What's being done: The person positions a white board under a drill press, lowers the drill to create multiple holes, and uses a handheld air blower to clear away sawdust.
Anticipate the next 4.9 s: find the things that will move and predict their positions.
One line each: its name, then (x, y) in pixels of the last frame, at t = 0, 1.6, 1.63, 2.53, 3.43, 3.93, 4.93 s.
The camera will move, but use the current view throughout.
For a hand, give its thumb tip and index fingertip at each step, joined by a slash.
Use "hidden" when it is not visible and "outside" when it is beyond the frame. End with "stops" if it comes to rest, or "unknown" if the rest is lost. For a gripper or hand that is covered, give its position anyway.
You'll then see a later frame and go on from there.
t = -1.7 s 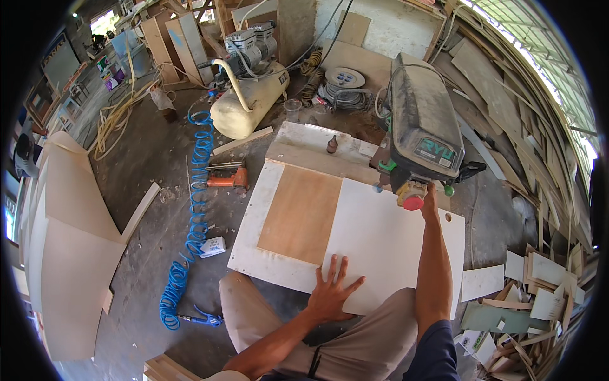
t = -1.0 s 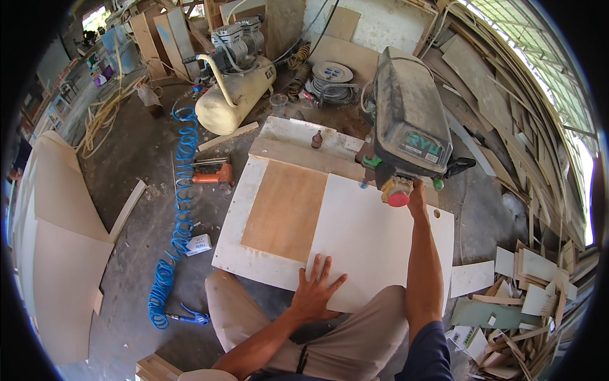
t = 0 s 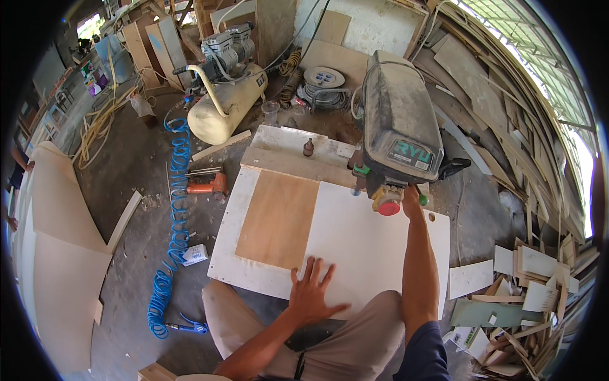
drill press feed handle with green knobs: (422, 194) (433, 165) (435, 167) (435, 180) (436, 185) (436, 187) (436, 190)
left hand: (345, 304)/(333, 266) (350, 261)/(324, 230) stops
right hand: (399, 178)/(396, 176) (448, 134)/(439, 138) (447, 134)/(439, 136) (447, 144)/(436, 142) (449, 147)/(438, 144) (445, 149)/(437, 145) (446, 151)/(435, 150)

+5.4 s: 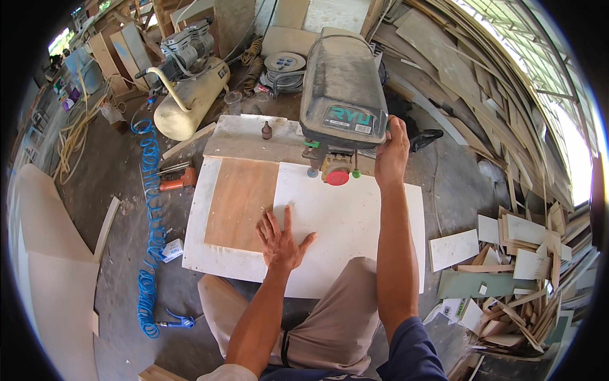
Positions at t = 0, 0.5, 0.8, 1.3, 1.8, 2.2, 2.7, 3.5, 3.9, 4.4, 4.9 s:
drill press feed handle with green knobs: (377, 150) (376, 143) (377, 141) (372, 136) (366, 131) stops
right hand: (397, 120)/(385, 117) (394, 123)/(382, 121) (394, 125)/(379, 124) (388, 126)/(374, 126) (378, 125)/(367, 124) (375, 125)/(367, 126) (377, 127)/(368, 129) stops

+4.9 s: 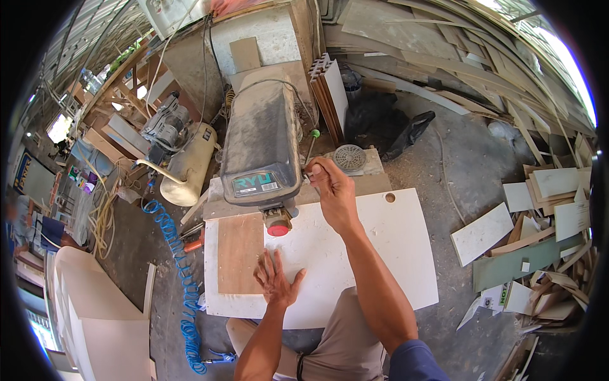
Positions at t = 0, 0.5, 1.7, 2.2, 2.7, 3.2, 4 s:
right hand: (314, 165)/(309, 168) (313, 166)/(309, 167) (315, 174)/(311, 176) (316, 177)/(313, 177) (316, 180)/(313, 177) (317, 182)/(314, 177) (317, 186)/(314, 180)

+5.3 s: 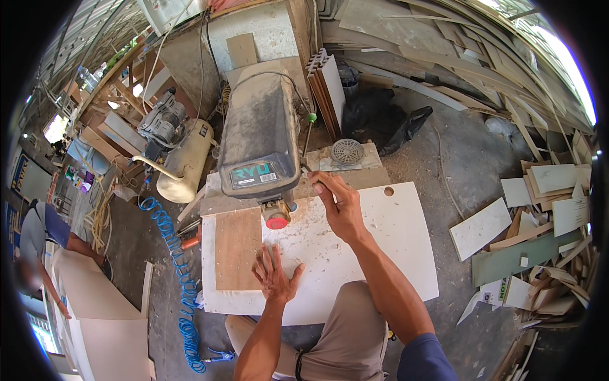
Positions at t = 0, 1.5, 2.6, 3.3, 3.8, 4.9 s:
right hand: (317, 186)/(314, 177) (320, 191)/(315, 181) (321, 196)/(317, 185) (320, 198)/(315, 188) (320, 202)/(314, 189) (321, 206)/(315, 191)

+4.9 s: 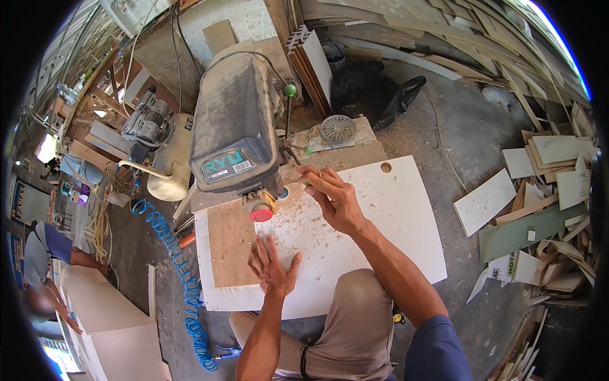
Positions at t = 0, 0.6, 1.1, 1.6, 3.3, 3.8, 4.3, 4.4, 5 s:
drill press feed handle with green knobs: (288, 147) (291, 147) (295, 148) (296, 146) (291, 146) (288, 147) (282, 148) (279, 150) (313, 142)
right hand: (311, 190)/(302, 174) (309, 189)/(303, 174) (282, 102)/(283, 104) (292, 143)/(289, 136) (307, 188)/(304, 179) (306, 189)/(304, 179) (296, 152)/(293, 138) (290, 118)/(290, 108) (308, 115)/(301, 112)

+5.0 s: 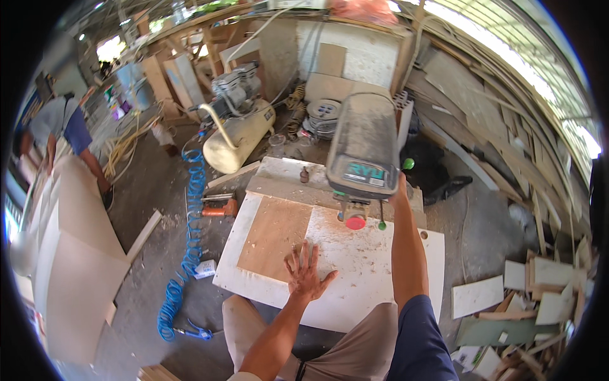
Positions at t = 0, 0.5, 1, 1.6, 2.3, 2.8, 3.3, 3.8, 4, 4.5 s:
drill press feed handle with green knobs: (396, 190) (405, 197) (405, 197) (405, 197) (390, 188) (382, 181) stops
blue air blow gun with coiled hose: (200, 332) (200, 332) (200, 332) (201, 326) (248, 293) (251, 222) (293, 230) (270, 236) (262, 246) (323, 251)
left hand: (337, 273)/(314, 245) (329, 270)/(312, 245) (222, 342)/(215, 327) (193, 333)/(184, 315) (239, 298)/(234, 287) (251, 231)/(244, 230) (284, 238)/(276, 241) (262, 248)/(254, 249) (249, 261)/(242, 261) (313, 265)/(302, 266)
right hand: (388, 167)/(384, 162) (390, 197)/(382, 199) (394, 203)/(391, 201) (387, 198)/(380, 200) (379, 196)/(374, 198) (372, 195)/(368, 198) stops

